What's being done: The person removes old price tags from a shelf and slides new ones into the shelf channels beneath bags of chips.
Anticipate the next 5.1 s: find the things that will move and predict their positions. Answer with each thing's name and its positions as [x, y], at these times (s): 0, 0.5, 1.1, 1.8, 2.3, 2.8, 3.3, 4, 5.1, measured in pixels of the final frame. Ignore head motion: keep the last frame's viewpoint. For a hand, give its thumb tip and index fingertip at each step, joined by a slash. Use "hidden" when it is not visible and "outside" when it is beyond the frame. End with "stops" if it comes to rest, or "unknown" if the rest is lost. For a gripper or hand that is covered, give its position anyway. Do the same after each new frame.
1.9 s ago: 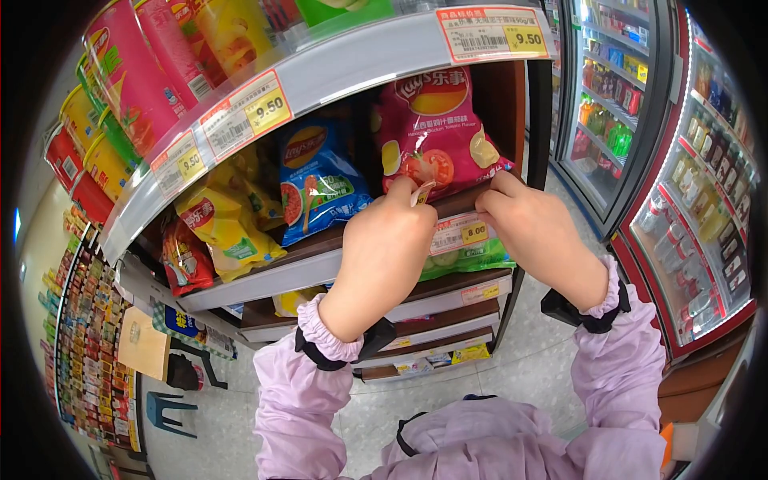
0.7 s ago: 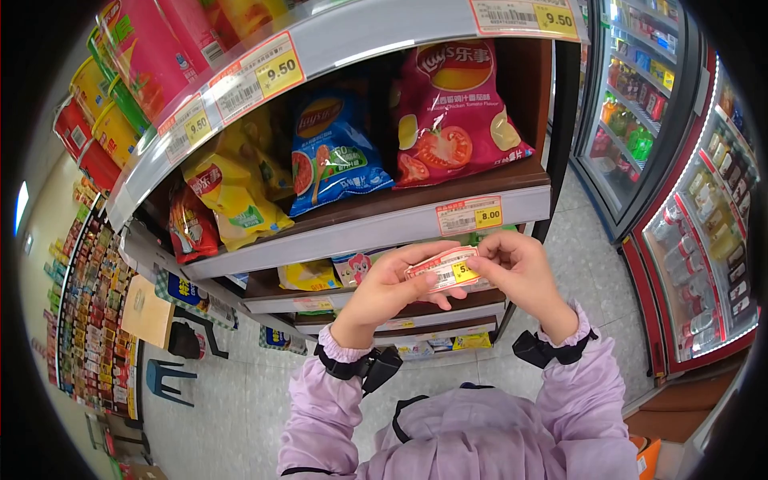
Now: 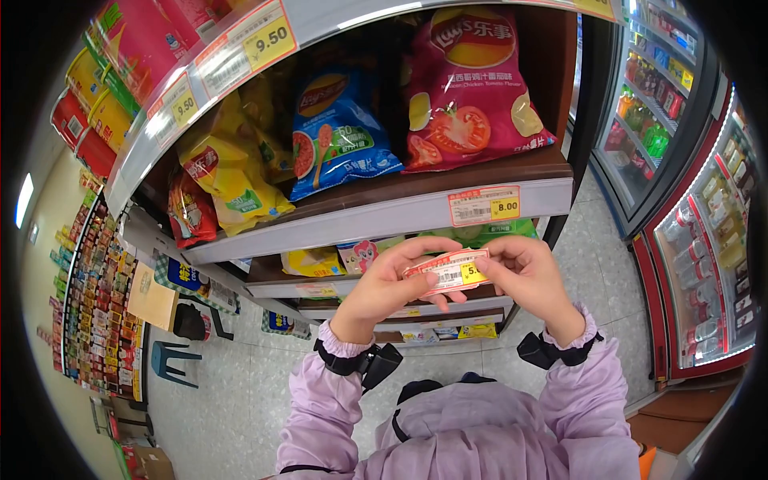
stack of price tags: [446, 274] [406, 273] [328, 284] [293, 292] [278, 301] [267, 302] [258, 301] [254, 299] [244, 287]
5.00 price tag: hidden hidden hidden hidden hidden hidden [275, 296] [271, 293] [254, 245]
left hand: [438, 276]/[457, 247] [397, 273]/[416, 252] [317, 283]/[334, 267] [284, 299]/[300, 278] [272, 302]/[287, 286] [263, 302]/[278, 290] [254, 298]/[269, 286] [252, 296]/[265, 282] [242, 286]/[250, 261]
right hand: [479, 261]/[476, 260] [439, 261]/[438, 259] [356, 273]/[362, 270] [313, 288]/[320, 281] [295, 296]/[303, 292] [280, 298]/[288, 293] [276, 290]/[285, 287] [269, 286]/[280, 284] [257, 247]/[253, 240]

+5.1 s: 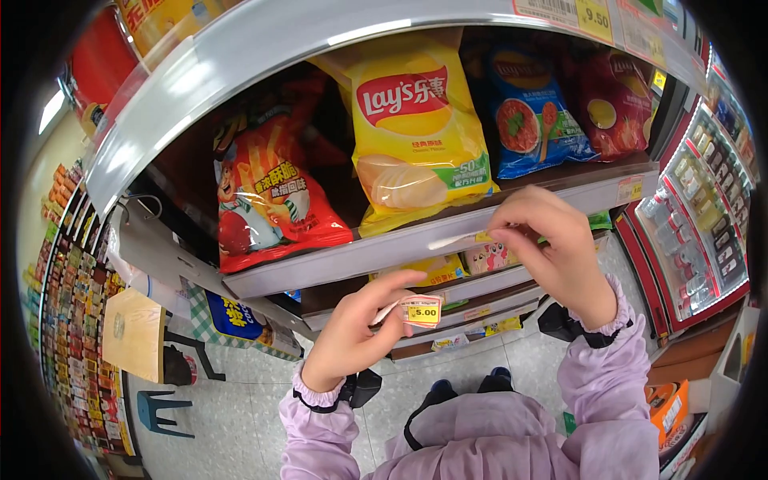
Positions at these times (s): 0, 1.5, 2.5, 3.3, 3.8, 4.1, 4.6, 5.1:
stack of price tags: [410, 311] [419, 274] [410, 279] [431, 313] [435, 310] [425, 311] [337, 321] [303, 302]
5.00 price tag: hidden hidden hidden hidden hidden hidden [377, 276] [312, 253]
left hand: [401, 311]/[416, 269] [409, 285]/[415, 224] [391, 282]/[412, 237] [427, 320]/[437, 268] [431, 315]/[446, 283] [424, 314]/[439, 283] [330, 322]/[336, 288] [295, 305]/[283, 267]
right hand: [499, 235]/[499, 225] [502, 230]/[487, 210] [509, 239]/[501, 223] [458, 302]/[465, 294] [463, 298]/[470, 293] [460, 300]/[468, 294] [395, 269]/[403, 253] [328, 253]/[324, 242]

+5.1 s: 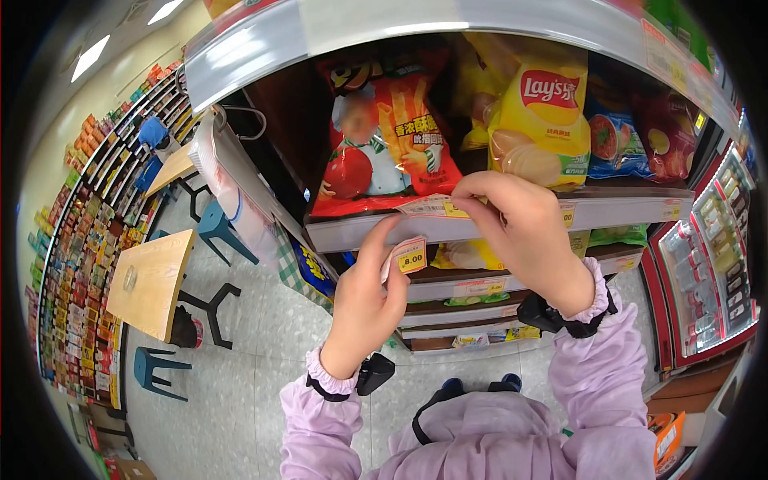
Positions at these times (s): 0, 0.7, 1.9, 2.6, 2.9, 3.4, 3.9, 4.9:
stack of price tags: [406, 258] [406, 254] [402, 257] [453, 285] [466, 280] [500, 274] [521, 270] [541, 281]
5.00 price tag: [433, 208] [423, 209] [423, 228] stops
left hand: [395, 261]/[391, 219] [397, 262]/[396, 223] [390, 265]/[394, 226] [450, 285]/[453, 245] [461, 283]/[474, 257] [489, 266]/[507, 258] [515, 266]/[524, 256] [537, 279]/[547, 266]
right hand: [465, 205]/[465, 194] [455, 203]/[457, 192] [472, 243]/[472, 229] [480, 283]/[490, 271] [493, 275]/[497, 274] [522, 267]/[522, 268] [542, 258]/[539, 264] [556, 277]/[557, 279]

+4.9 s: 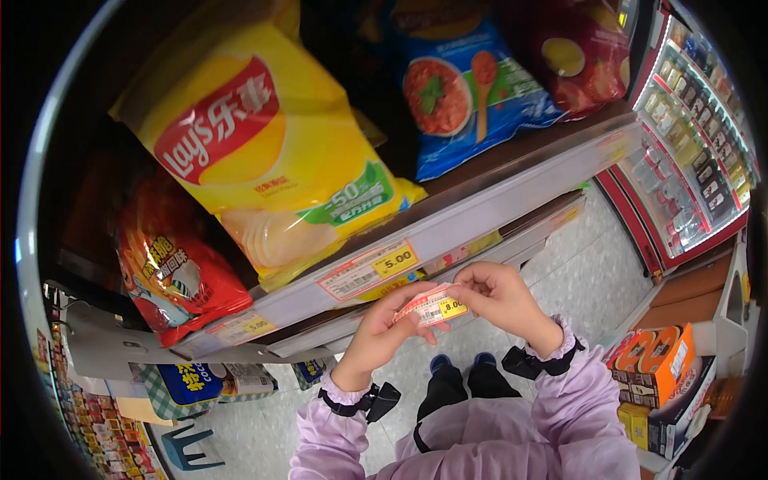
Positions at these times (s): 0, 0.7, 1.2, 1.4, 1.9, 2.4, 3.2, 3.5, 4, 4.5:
stack of price tags: [431, 307] [498, 304] [543, 303] [552, 307] [555, 314] [552, 300] [536, 293] [530, 294] [520, 286] [504, 281]
left hand: [419, 312]/[435, 285] [492, 310]/[506, 288] [539, 309]/[548, 288] [550, 316]/[556, 292] [553, 321]/[558, 294] [552, 302]/[555, 288] [537, 299]/[539, 290] [529, 292]/[532, 291] [517, 287]/[516, 286] [507, 282]/[506, 280]
right hand: [452, 294]/[457, 292] [521, 293]/[524, 287] [565, 295]/[566, 288] [578, 296]/[574, 289] [578, 302]/[575, 295] [572, 297]/[569, 293] [550, 290]/[549, 290] [539, 292]/[538, 290] [535, 281]/[537, 281] [543, 268]/[542, 266]

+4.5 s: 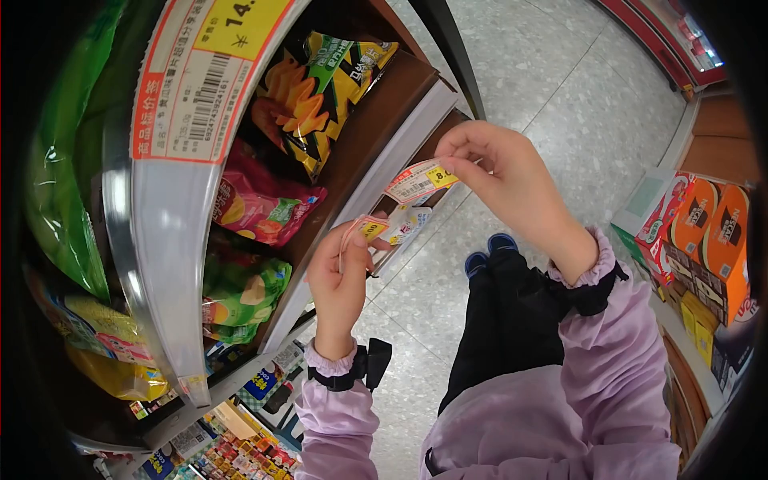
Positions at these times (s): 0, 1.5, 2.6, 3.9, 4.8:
stack of price tags: [364, 232] [381, 192] hidden [283, 432] outside
8.00 price tag: [421, 181] [379, 151] [395, 157] stops
left hand: [364, 235]/[375, 221] [369, 199]/[368, 163] [372, 217]/[375, 176] [299, 462]/[262, 398] outside
right hand: [449, 163]/[446, 157] [436, 142]/[423, 129] [428, 136]/[418, 129] [306, 433]/[326, 419] outside

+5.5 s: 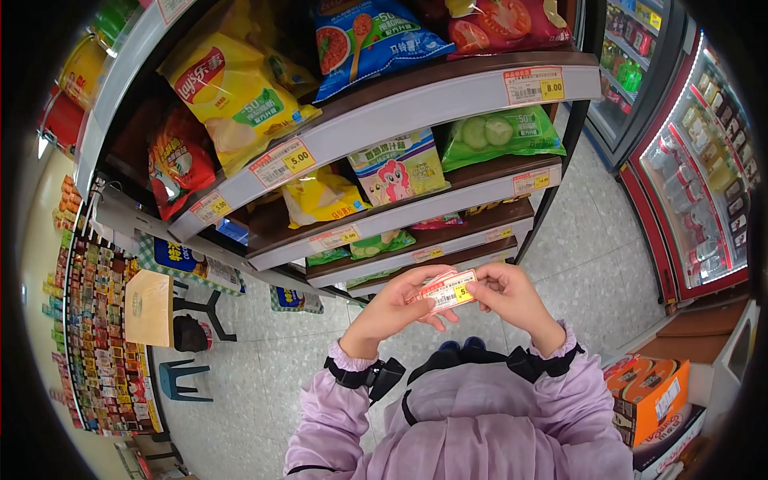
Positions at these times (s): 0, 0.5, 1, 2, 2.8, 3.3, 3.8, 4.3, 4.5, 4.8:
stack of price tags: [446, 292] [455, 288] [463, 285] [457, 281] [363, 292] [333, 289] [323, 287] [328, 291] [322, 287] [320, 283]
left hand: [438, 302]/[452, 270] [453, 300]/[461, 267] [461, 296]/[468, 264] [449, 290]/[460, 260] [352, 301]/[365, 276] [321, 297]/[336, 274] [309, 293]/[327, 273] [311, 296]/[330, 275] [306, 295]/[324, 272] [302, 290]/[320, 267]
right hand: [469, 287]/[465, 284] [480, 284]/[477, 286] [487, 282]/[486, 282] [479, 279]/[482, 281] [383, 285]/[389, 286] [352, 283]/[355, 285] [339, 282]/[346, 283] [343, 289]/[348, 288] [339, 284]/[346, 283] [335, 285]/[342, 279]

